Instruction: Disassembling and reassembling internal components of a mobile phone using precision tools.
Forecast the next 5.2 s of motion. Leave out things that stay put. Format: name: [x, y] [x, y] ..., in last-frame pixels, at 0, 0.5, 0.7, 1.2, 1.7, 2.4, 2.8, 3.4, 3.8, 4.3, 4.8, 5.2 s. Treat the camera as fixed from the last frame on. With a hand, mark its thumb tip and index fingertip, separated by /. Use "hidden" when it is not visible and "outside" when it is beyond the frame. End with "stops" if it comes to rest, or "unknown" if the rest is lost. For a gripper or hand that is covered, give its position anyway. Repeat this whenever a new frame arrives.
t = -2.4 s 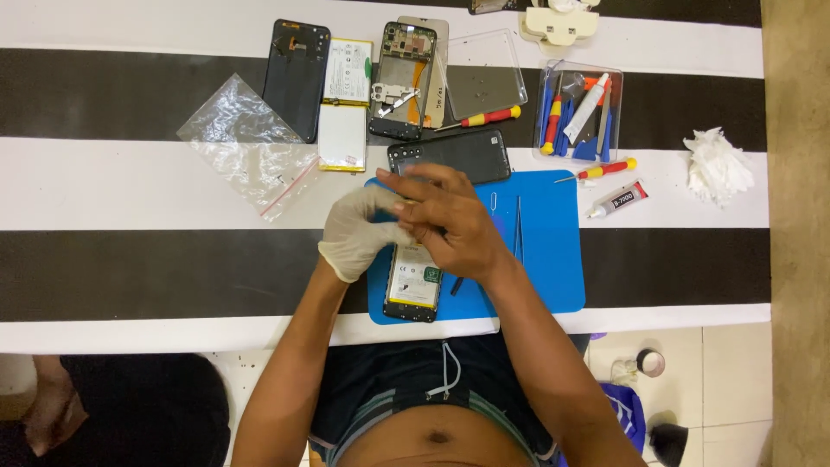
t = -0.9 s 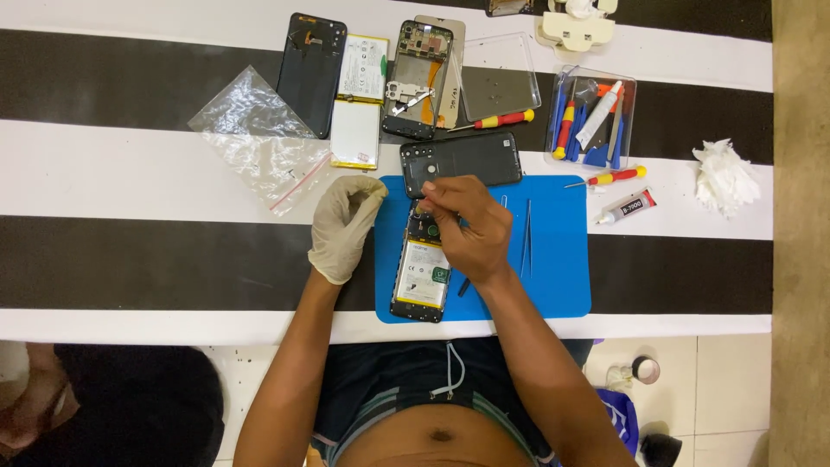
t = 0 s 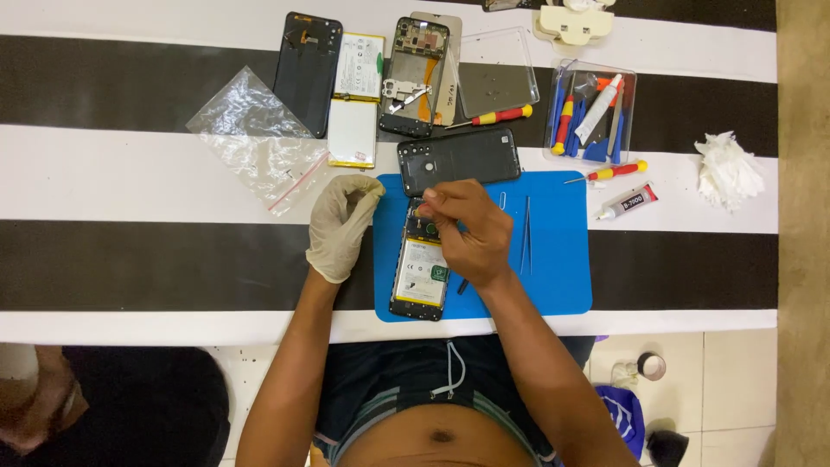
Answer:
red and yellow precision screwdriver: [425, 209] [425, 208] [425, 208] [415, 195] [404, 207] [404, 204] [409, 195] [424, 186] [494, 195] [499, 203] [492, 206] [491, 203]
small black screwdriver: [466, 282] [466, 282] [466, 282] [466, 282] [466, 282] [466, 282] [466, 282] [466, 282] [452, 291] [467, 281] [481, 272] [493, 264]
left hand: [380, 194]/[377, 189] [380, 195]/[377, 189] [379, 196]/[376, 190] [381, 196]/[378, 189] [395, 205]/[409, 193] [419, 224]/[401, 186] [415, 216]/[399, 183] [442, 273]/[386, 209] [442, 291]/[409, 218] [460, 327]/[465, 313] [478, 289]/[488, 279] [454, 293]/[424, 237]
right hand: [427, 199]/[425, 195] [425, 198]/[425, 194] [424, 198]/[424, 194] [413, 185]/[422, 194] [407, 195]/[399, 203] [402, 200]/[390, 195] [410, 186]/[400, 184] [421, 191]/[423, 158] [497, 191]/[509, 156] [501, 203]/[515, 175] [486, 203]/[492, 180] [495, 202]/[500, 178]

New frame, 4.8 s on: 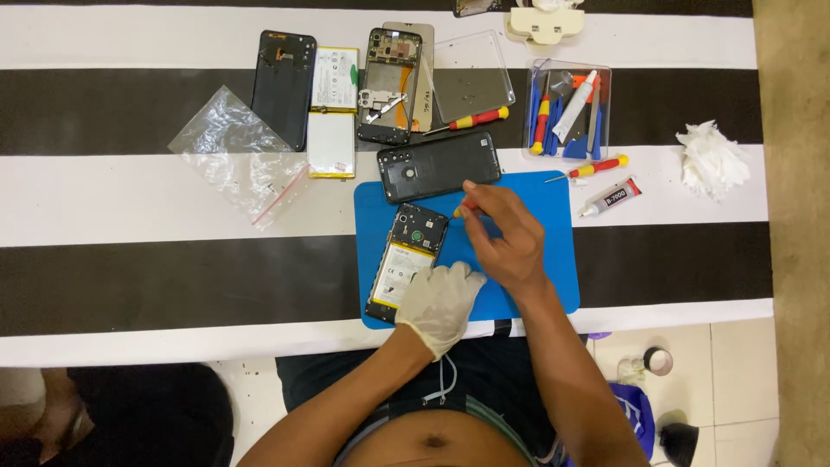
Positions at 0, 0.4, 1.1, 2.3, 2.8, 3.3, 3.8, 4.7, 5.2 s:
red and yellow precision screwdriver: [467, 206] [467, 203] [466, 209] [454, 216] [453, 215] [454, 214] [461, 203] [444, 203] [434, 209]
left hand: [467, 290]/[476, 280] [442, 295]/[406, 240] [415, 297]/[379, 240] [471, 245]/[462, 210] [447, 220]/[454, 212] [448, 230]/[441, 202] [427, 208]/[408, 190] [398, 221]/[399, 214] [450, 229]/[443, 201]
right hand: [462, 203]/[464, 181] [471, 203]/[472, 178] [469, 207]/[471, 184] [460, 209]/[443, 189] [456, 211]/[437, 193] [460, 208]/[441, 190] [452, 202]/[456, 175] [444, 203]/[444, 181] [436, 200]/[418, 188]

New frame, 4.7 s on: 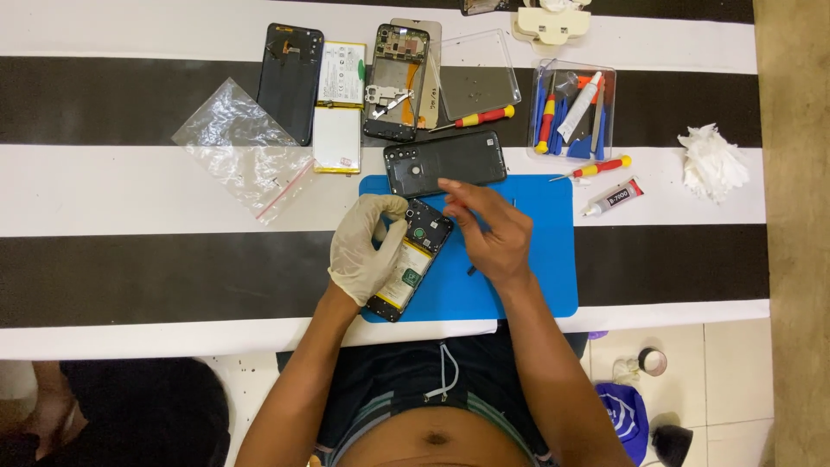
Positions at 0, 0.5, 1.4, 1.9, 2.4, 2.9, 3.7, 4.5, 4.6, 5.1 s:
red and yellow precision screwdriver: [450, 201] [439, 207] [443, 201] [439, 202] [439, 200] [440, 201] [416, 208] [414, 208] [414, 207] [421, 205]
left hand: [403, 218]/[405, 211] [455, 227]/[448, 199] [450, 225]/[463, 200] [441, 220]/[446, 189] [446, 218]/[439, 176] [399, 203]/[406, 196] [427, 215]/[442, 162] [425, 226]/[432, 194] [427, 222]/[442, 181] [433, 216]/[435, 200]
right hand: [450, 201]/[451, 178] [443, 198]/[425, 185] [443, 204]/[427, 184] [440, 200]/[421, 179] [432, 204]/[427, 168] [441, 199]/[445, 169] [426, 206]/[401, 194] [407, 217]/[387, 189] [411, 217]/[387, 189] [417, 214]/[395, 185]

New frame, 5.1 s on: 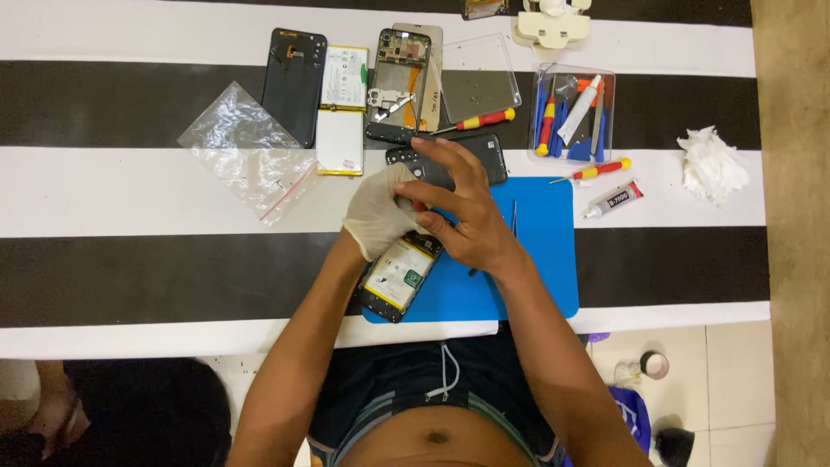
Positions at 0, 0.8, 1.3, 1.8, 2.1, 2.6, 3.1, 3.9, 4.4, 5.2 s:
red and yellow precision screwdriver: [419, 208] [472, 193] [459, 194] [444, 198] [440, 197] [444, 191] [437, 188] [426, 194] stops
left hand: [431, 219]/[433, 203] [431, 282]/[386, 220] [431, 281]/[398, 224] [430, 281]/[399, 224] [430, 281]/[400, 225] [429, 284]/[403, 228] [428, 287]/[404, 228] [430, 199]/[430, 181] [434, 206]/[439, 158] [432, 204]/[421, 170]
right hand: [415, 217]/[393, 188] [478, 190]/[497, 155] [459, 195]/[465, 166] [444, 195]/[440, 174] [439, 193]/[434, 174] [442, 189]/[445, 164] [435, 183]/[434, 157] [429, 184]/[405, 173] [427, 178]/[407, 162] [420, 181]/[401, 168]

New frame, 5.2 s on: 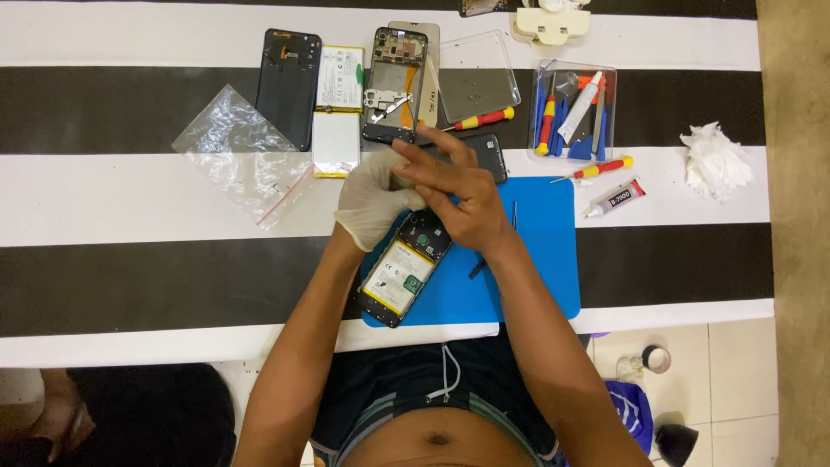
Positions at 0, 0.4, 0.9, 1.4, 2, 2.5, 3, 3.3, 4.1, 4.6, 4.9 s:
red and yellow precision screwdriver: [418, 189] [416, 191] [426, 183] [476, 214] [475, 217] [469, 223] [457, 226] [460, 223] [455, 223] stops
left hand: [428, 203]/[417, 168] [422, 203]/[424, 170] [400, 187]/[389, 161] [430, 226]/[436, 212] [432, 229]/[440, 211] [434, 231]/[440, 211] [448, 221]/[459, 222] [458, 238]/[470, 201] [459, 239]/[459, 215] [451, 233]/[455, 220] [444, 232]/[451, 230]
right hand: [414, 181]/[395, 167] [411, 181]/[389, 170] [433, 172]/[414, 164] [488, 202]/[483, 182] [487, 206]/[479, 187] [480, 212]/[464, 202] [459, 219]/[442, 212] [462, 216]/[446, 202] [454, 216]/[438, 207] [450, 209]/[432, 199] [448, 208]/[430, 200]

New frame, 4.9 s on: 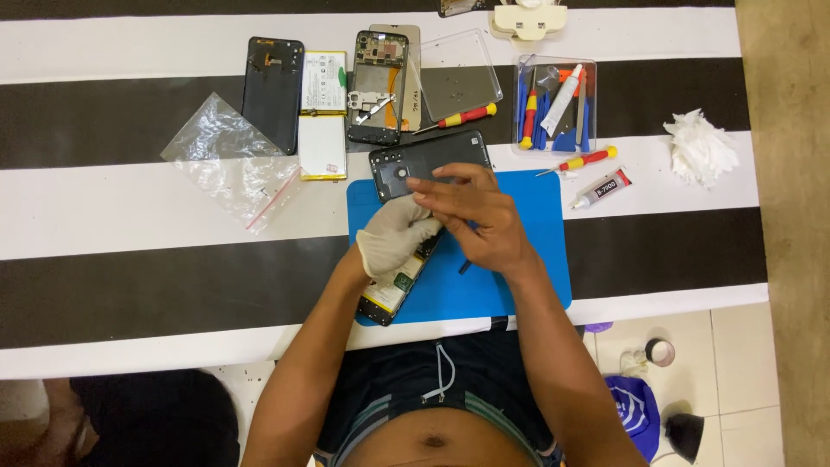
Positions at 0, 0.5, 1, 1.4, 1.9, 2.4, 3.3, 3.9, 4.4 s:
red and yellow precision screwdriver: [438, 219] [437, 219] [438, 220] [437, 222] [438, 220] [433, 238] [428, 237] stops
left hand: [433, 230]/[440, 228] [461, 248]/[455, 212] [434, 227]/[439, 216] [445, 232]/[447, 218] [432, 225]/[438, 219] [427, 256]/[430, 239] [426, 247]/[427, 235] [417, 240]/[425, 240] [430, 257]/[430, 235]
right hand: [433, 205]/[414, 198] [432, 204]/[415, 196] [435, 203]/[414, 197] [434, 205]/[414, 200] [436, 204]/[416, 201] [441, 224]/[422, 219] [431, 221]/[413, 214] [436, 221]/[414, 219] [431, 228]/[410, 228]

